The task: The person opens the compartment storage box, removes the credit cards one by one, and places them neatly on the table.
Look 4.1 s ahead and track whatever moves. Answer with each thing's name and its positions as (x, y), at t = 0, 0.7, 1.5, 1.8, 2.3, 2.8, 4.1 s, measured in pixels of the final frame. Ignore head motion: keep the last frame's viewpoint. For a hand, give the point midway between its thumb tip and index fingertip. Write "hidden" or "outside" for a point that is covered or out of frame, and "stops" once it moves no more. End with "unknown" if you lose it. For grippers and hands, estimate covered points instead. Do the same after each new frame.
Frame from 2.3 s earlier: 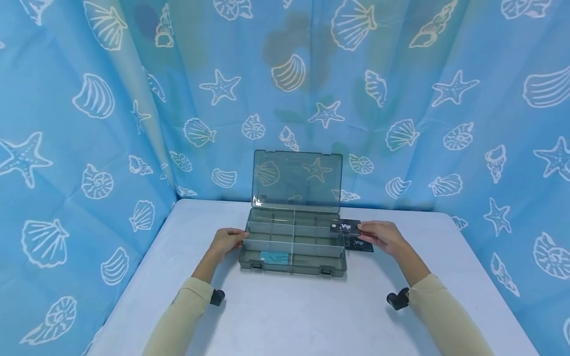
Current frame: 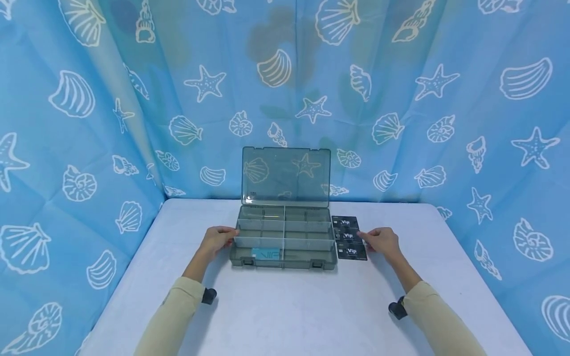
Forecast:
teal card: (265, 254) (265, 254) (259, 255) (247, 252) (249, 253) (248, 252) (251, 246)
right hand: (362, 234) (271, 238) (257, 241) (250, 239) (263, 233) (266, 231) (267, 236)

